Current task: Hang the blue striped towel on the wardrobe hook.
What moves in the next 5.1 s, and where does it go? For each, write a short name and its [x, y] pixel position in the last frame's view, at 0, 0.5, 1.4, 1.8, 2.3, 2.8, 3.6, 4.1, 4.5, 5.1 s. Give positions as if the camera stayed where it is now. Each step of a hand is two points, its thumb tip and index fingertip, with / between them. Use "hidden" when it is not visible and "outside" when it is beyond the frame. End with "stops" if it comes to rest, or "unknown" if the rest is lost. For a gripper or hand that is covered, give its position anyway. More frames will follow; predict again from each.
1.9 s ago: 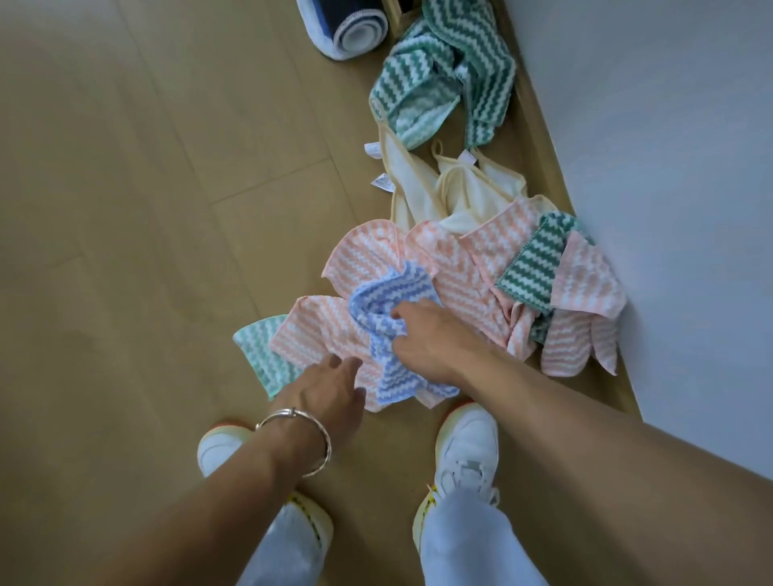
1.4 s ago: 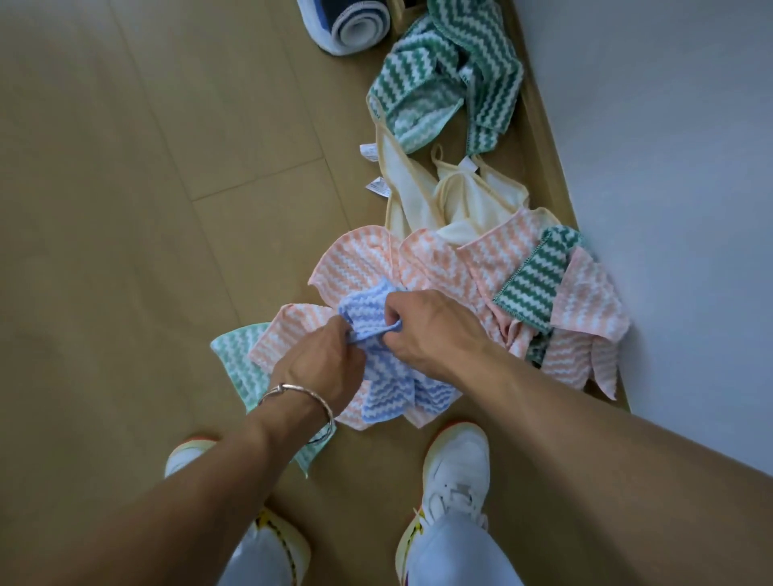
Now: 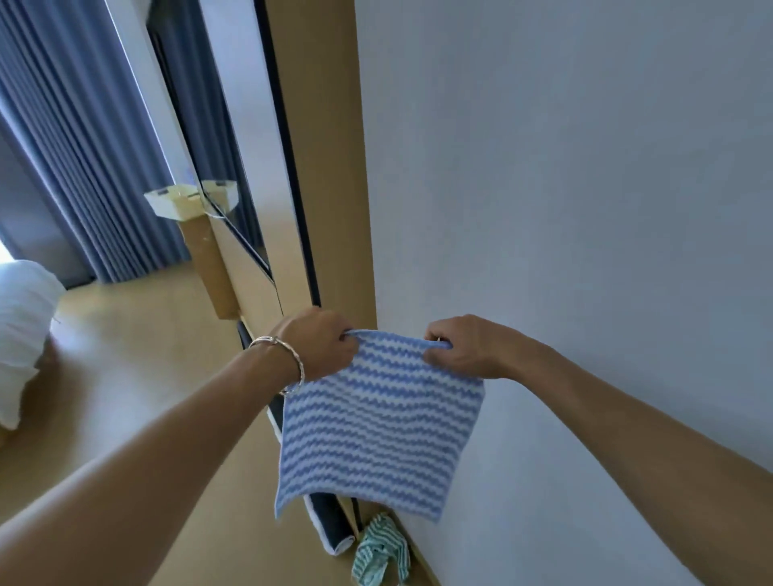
blue striped towel: [380, 423] [365, 386] outside hidden hidden hidden hidden hidden hidden hidden
left hand: [347, 327]/[332, 345] [348, 312]/[322, 335] outside unknown
right hand: [422, 351]/[433, 357] [434, 336]/[435, 348] outside unknown

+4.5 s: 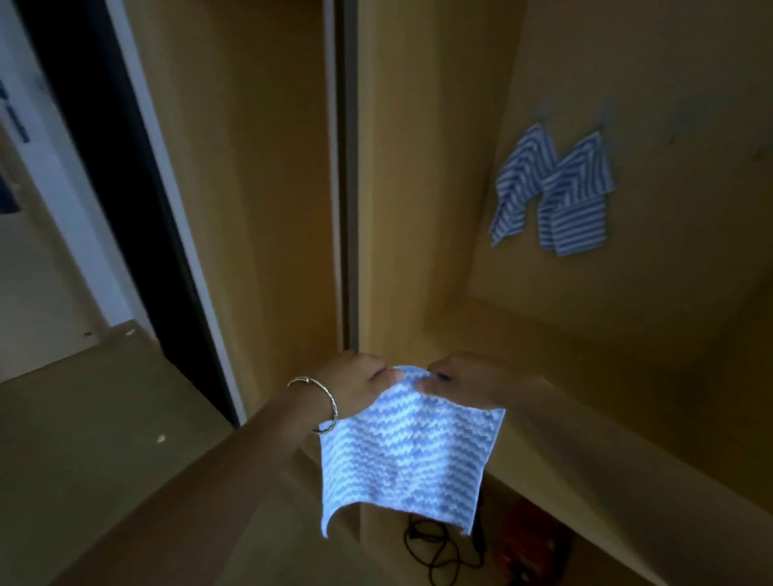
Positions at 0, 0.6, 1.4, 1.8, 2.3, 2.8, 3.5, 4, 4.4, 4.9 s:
blue striped towel: [407, 445] [524, 273] [635, 199] [656, 176] [647, 195] [652, 185] [656, 190] [656, 190] [656, 190] hidden
left hand: [404, 364]/[373, 387] [535, 237]/[512, 249] [668, 139]/[645, 160] [678, 114]/[644, 138] [672, 143]/[640, 173] [641, 197]/[646, 181] [546, 261]/[560, 244] [474, 284]/[481, 272] [411, 349]/[410, 338] [208, 521]/[206, 483]
right hand: [409, 379]/[441, 394] [548, 248]/[560, 265] [691, 142]/[685, 159] [705, 128]/[705, 126] [682, 145]/[675, 141] [629, 213]/[636, 191] [550, 276]/[562, 251] [482, 286]/[473, 282] [412, 345]/[414, 347] [239, 501]/[231, 491]

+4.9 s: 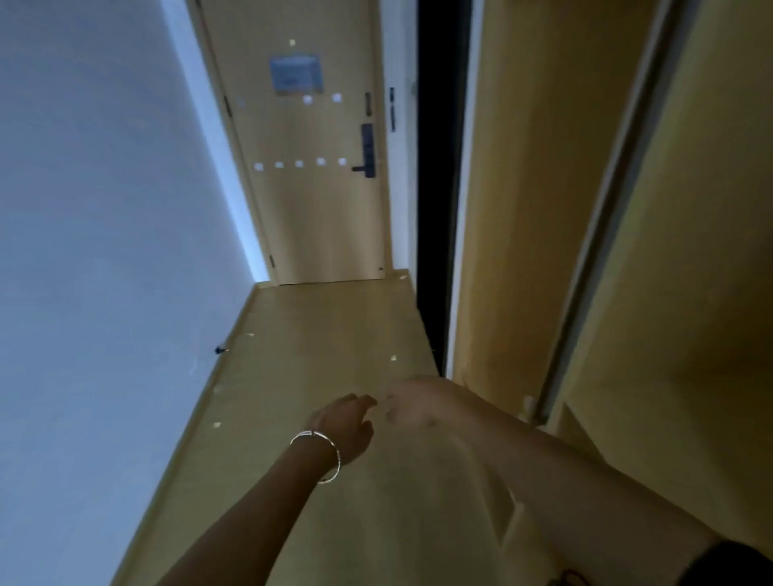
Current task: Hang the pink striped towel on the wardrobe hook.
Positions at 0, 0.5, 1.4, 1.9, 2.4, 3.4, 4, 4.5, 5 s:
left hand: [370, 415]/[379, 391] outside unknown
right hand: [391, 415]/[391, 407] outside unknown

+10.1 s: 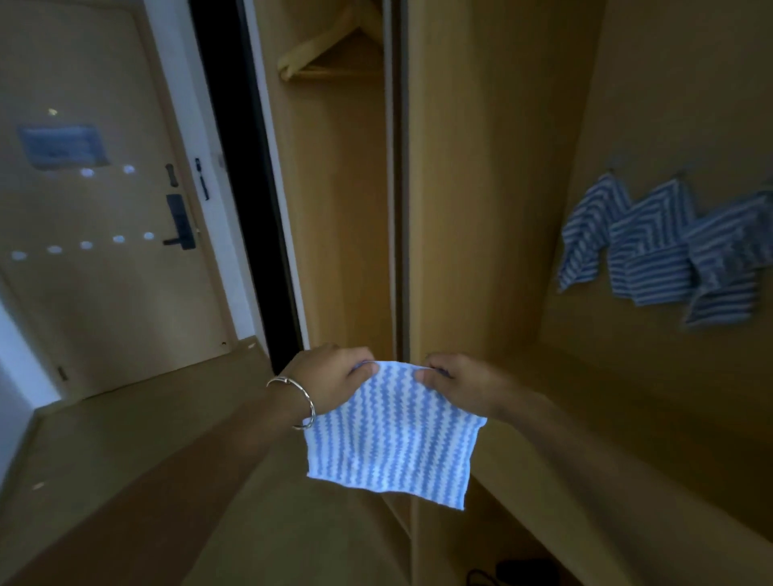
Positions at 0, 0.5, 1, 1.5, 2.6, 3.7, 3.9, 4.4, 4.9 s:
blue striped towel: [395, 435] [515, 389] [643, 320] [733, 323] outside outside stops
left hand: [377, 359]/[370, 369] [532, 329]/[520, 338] [659, 285]/[649, 295] outside outside [720, 134]/[745, 119] [718, 163]/[737, 154] [762, 170]/outside outside
right hand: [413, 370]/[441, 385] [551, 353]/[552, 362] [690, 304]/[675, 313] outside outside [716, 168]/[734, 153] [712, 198]/[729, 185] [726, 192]/outside outside

